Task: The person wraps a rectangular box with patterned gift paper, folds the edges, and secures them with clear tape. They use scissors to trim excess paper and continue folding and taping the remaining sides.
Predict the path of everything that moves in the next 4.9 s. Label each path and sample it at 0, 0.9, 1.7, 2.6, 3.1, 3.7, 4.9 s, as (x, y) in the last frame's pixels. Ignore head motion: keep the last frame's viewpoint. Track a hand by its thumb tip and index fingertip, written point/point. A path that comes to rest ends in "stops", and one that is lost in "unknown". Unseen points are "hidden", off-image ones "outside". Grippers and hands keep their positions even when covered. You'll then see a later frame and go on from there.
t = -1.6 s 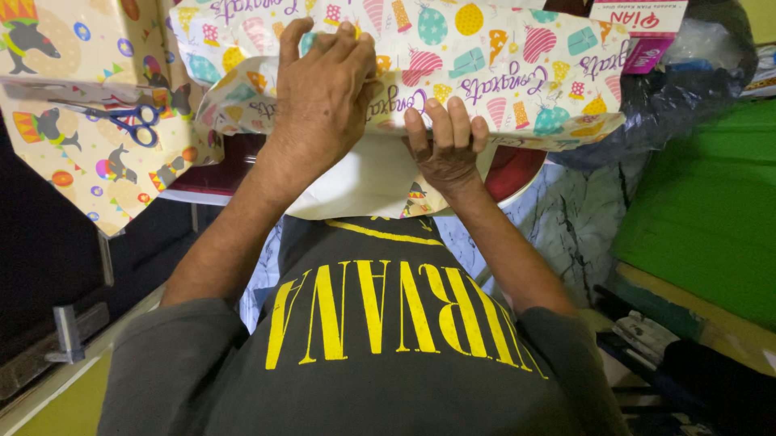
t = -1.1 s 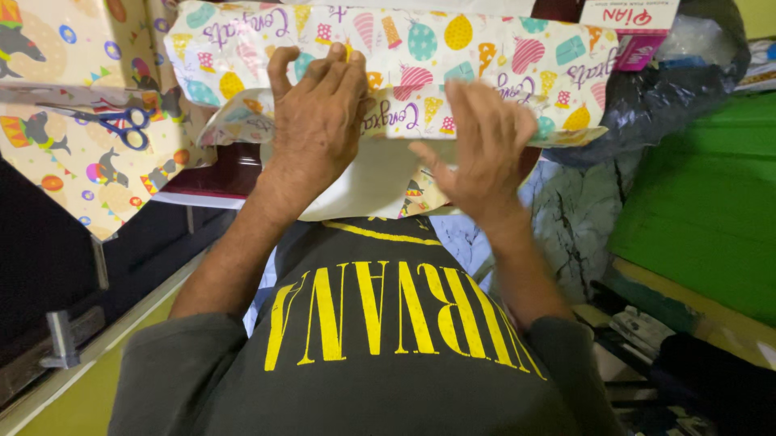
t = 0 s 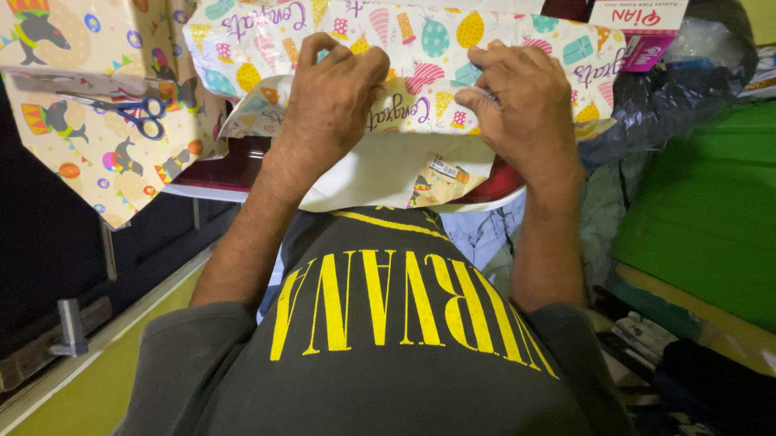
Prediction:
white Congrats wrapping paper around a box: (410, 70) (408, 80) (407, 85) (401, 84) (396, 82) (407, 84) (407, 83)
left hand: (378, 83)/(374, 78) (423, 160)/(415, 108) (409, 164)/(398, 102) (214, 98)/(224, 94) (215, 128)/(179, 103) (237, 139)/(242, 129) (335, 181)/(338, 163)
right hand: (460, 97)/(482, 90) (455, 107)/(488, 85) (443, 152)/(435, 102) (456, 141)/(440, 95) (456, 137)/(437, 88) (452, 148)/(437, 96) (450, 157)/(435, 103)

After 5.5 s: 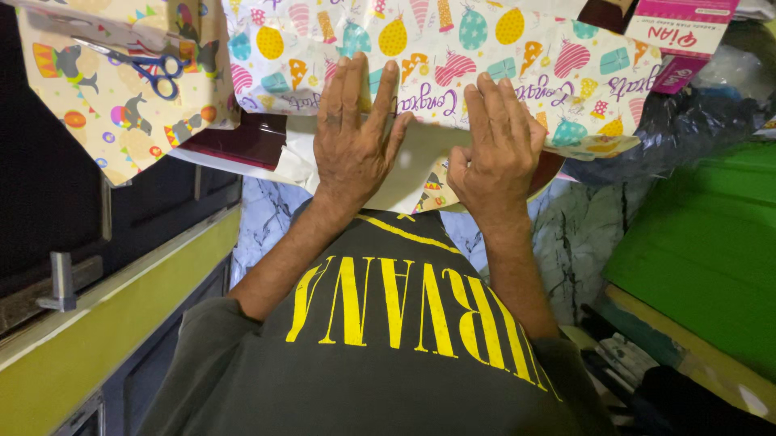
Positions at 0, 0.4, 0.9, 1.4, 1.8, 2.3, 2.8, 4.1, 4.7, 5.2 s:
white Congrats wrapping paper around a box: (439, 67) (444, 67) (435, 63) (426, 75) (422, 83) (414, 89) (422, 83) (423, 79) (430, 77) (434, 73)
small roll of clear tape: hidden hidden hidden hidden hidden hidden hidden (573, 104) (496, 98) (488, 95)
left hand: (408, 115)/(391, 67) (411, 116)/(384, 63) (448, 138)/(449, 86) (452, 141)/(452, 88) (443, 140)/(449, 95) (443, 134)/(446, 98) (446, 129)/(445, 94) (435, 124)/(442, 96) (446, 128)/(456, 99) (448, 129)/(459, 97)
right hand: (476, 144)/(473, 85) (477, 144)/(474, 87) (477, 142)/(472, 87) (468, 145)/(480, 89) (589, 228)/(578, 228) (577, 146)/(596, 136) (566, 141)/(570, 127) (550, 97)/(558, 93) (487, 108)/(493, 94) (486, 106)/(487, 90)

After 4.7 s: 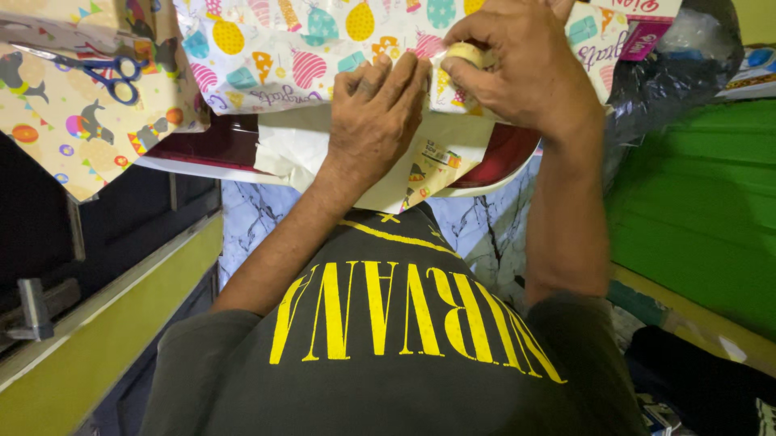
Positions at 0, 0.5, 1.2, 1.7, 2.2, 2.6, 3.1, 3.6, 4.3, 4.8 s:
white Congrats wrapping paper around a box: (394, 39) (401, 30) (407, 29) (411, 35) (412, 35) (412, 35) (410, 39) (397, 40) (416, 31) outside
small roll of clear tape: (466, 56) (458, 55) (451, 57) (453, 61) (479, 58) (485, 65) (479, 62) (472, 59) (477, 56) (502, 21)
left hand: (417, 95)/(424, 61) (419, 96)/(426, 59) (423, 103)/(430, 65) (420, 104)/(429, 76) (416, 101)/(424, 80) (420, 104)/(428, 77) (416, 109)/(437, 59) (420, 112)/(441, 59) (423, 104)/(452, 51) (437, 80)/(448, 20)
right hand: (457, 68)/(462, 52) (457, 67)/(457, 49) (447, 64)/(461, 56) (446, 67)/(461, 56) (481, 73)/(475, 46) (481, 79)/(471, 66) (478, 69)/(469, 71) (507, 70)/(494, 21) (496, 85)/(483, 57) (515, 67)/(500, 32)

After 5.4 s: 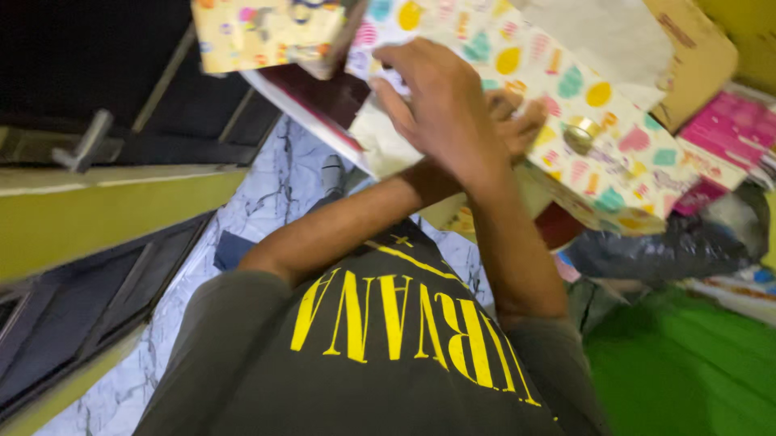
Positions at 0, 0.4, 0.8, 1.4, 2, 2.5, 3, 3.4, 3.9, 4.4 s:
white Congrats wrapping paper around a box: (527, 91) (508, 66) (515, 67) (529, 97) (568, 197) stops
blue-handled scissors: (303, 6) outside outside (418, 100) (529, 217) (523, 195) stops
small roll of clear tape: (580, 133) (580, 133) (580, 133) (580, 133) (580, 133) (570, 151) (567, 156) (561, 155) stops
left hand: (521, 141)/(535, 113) (541, 149)/(559, 100) (541, 154)/(561, 103) (519, 162)/(546, 123) (538, 142)/(551, 128) (560, 164)/(547, 150) (558, 172)/(545, 156) (550, 171)/(539, 152) stops
right hand: (378, 85)/(380, 60) outside (318, 3)/(320, 4) (314, 27)/(321, 16) (502, 230)/(522, 222) (496, 215)/(511, 208) (501, 208)/(514, 203) stops

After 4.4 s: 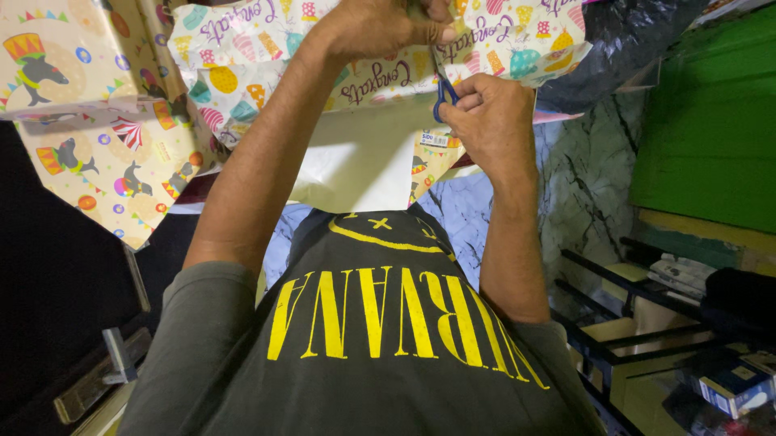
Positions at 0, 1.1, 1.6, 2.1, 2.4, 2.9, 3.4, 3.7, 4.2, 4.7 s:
white Congrats wrapping paper around a box: (383, 68) (383, 68) (383, 68) (383, 68) (383, 68) (383, 68) (383, 68) (397, 21) outside outside
blue-handled scissors: (440, 78) (445, 78) (448, 82) (354, 58) (349, 48) (353, 44) (329, 15) stops
small roll of clear tape: (434, 12) (435, 19) hidden hidden hidden hidden outside outside (422, 29) (425, 51)
left hand: (456, 37)/(441, 24) (461, 47)/(451, 41) outside unknown
right hand: (442, 108)/(449, 97) (441, 107)/(453, 96) (448, 117)/(460, 91) (384, 79)/(388, 54) (376, 75)/(382, 42) (376, 72)/(380, 44) (445, 65)/(436, 24) (464, 81)/(441, 23) (438, 57)/outside (437, 53)/(442, 26)

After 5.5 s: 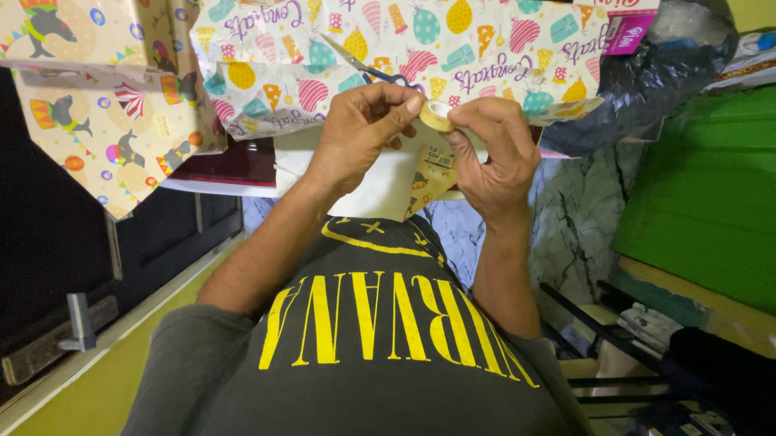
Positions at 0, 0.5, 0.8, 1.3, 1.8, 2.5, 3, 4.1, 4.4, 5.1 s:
white Congrats wrapping paper around a box: (400, 58) (400, 58) (400, 58) (400, 58) (400, 58) (400, 58) (400, 58) (341, 58) (343, 58) (341, 46)
blue-handled scissors: (370, 70) (370, 70) (370, 70) (370, 70) (370, 70) (370, 70) (370, 70) (370, 70) (370, 70) (321, 56)
small roll of clear tape: (438, 116) (422, 139) (411, 138) (439, 169) (512, 216) (530, 187) (518, 164) stops
left hand: (415, 104)/(419, 105) (421, 115)/(409, 107) (405, 115)/(401, 107) (433, 157)/(419, 147) (488, 197)/(479, 196) (498, 179)/(486, 179) (501, 170)/(488, 167) (340, 109)/(325, 66) (335, 115)/(327, 66) (325, 102)/(310, 73)
right hand: (443, 128)/(457, 114) (415, 154)/(439, 119) (407, 150)/(434, 102) (439, 171)/(451, 152) (494, 198)/(503, 191) (501, 172)/(518, 155) (525, 159)/(542, 143) (344, 130)/(361, 60) (349, 120)/(373, 59) (370, 72)/(378, 55)

